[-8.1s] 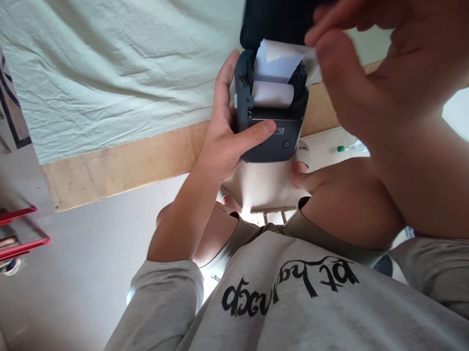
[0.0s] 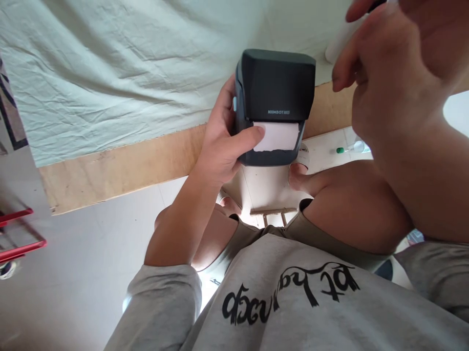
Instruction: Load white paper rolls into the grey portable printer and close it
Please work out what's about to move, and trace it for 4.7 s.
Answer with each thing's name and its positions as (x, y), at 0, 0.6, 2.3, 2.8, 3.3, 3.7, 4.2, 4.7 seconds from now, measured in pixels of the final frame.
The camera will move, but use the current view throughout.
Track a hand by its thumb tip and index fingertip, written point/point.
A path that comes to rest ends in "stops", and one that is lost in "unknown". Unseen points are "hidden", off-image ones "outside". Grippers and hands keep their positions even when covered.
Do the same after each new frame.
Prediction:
grey portable printer: (273, 107) (268, 100) (273, 109) (273, 112) (266, 100) stops
white paper roll with wide core: (349, 35) (349, 35) (349, 35) (349, 35) (349, 35) (349, 35) (349, 35) (355, 23)
white paper roll with narrow core: (277, 135) (268, 137) (280, 100) (279, 105) (349, 65) (343, 54) (318, 69) (314, 67)
left hand: (262, 129)/(250, 68) (261, 105)/(257, 72) (252, 87)/(265, 93) (254, 92)/(264, 99) (241, 78)/(259, 89) (241, 78)/(259, 88) (239, 82)/(255, 90) (238, 80)/(253, 88)
right hand: (378, 15)/outside (284, 113)/(282, 47) (322, 58)/(300, 51) (286, 113)/(279, 68) (369, 25)/(344, 10) (312, 83)/(321, 55) (307, 104)/(317, 38) (360, 41)/outside

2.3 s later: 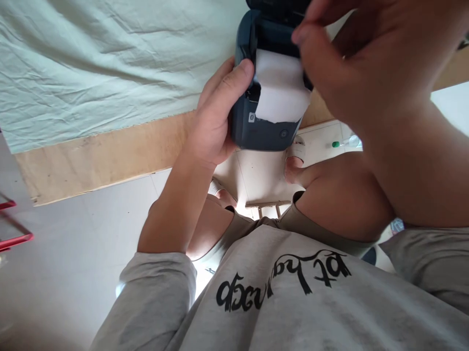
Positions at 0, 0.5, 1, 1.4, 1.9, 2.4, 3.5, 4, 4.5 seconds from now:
grey portable printer: (273, 88) (272, 91) (265, 77) stops
white paper roll with wide core: (358, 5) (358, 5) (358, 5) (358, 5) (358, 5) outside (360, 9) (355, 18) (299, 19)
white paper roll with narrow core: (281, 80) (278, 87) (355, 43) (349, 32) (321, 49) (316, 46) stops
left hand: (250, 61)/(265, 69) (253, 67)/(263, 76) (238, 49)/(258, 64) (239, 48)/(258, 63) (237, 54)/(253, 66) (235, 52)/(252, 64) (235, 53)/(254, 63) (239, 51)/(265, 45) (246, 59)/(258, 53)
right hand: (329, 28)/(305, 22) (286, 94)/(281, 43) outside (315, 62)/(325, 33) (308, 88)/(323, 11) (367, 16)/outside (354, 46)/outside (347, 54)/outside (300, 67)/(292, 6)

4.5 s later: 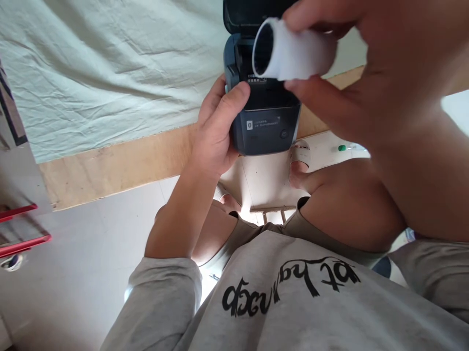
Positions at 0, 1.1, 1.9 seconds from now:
white paper roll with wide core: (293, 51) (278, 123) (272, 134)
left hand: (246, 82)/(258, 75) (268, 110)/(256, 59) (259, 101)/(255, 76)

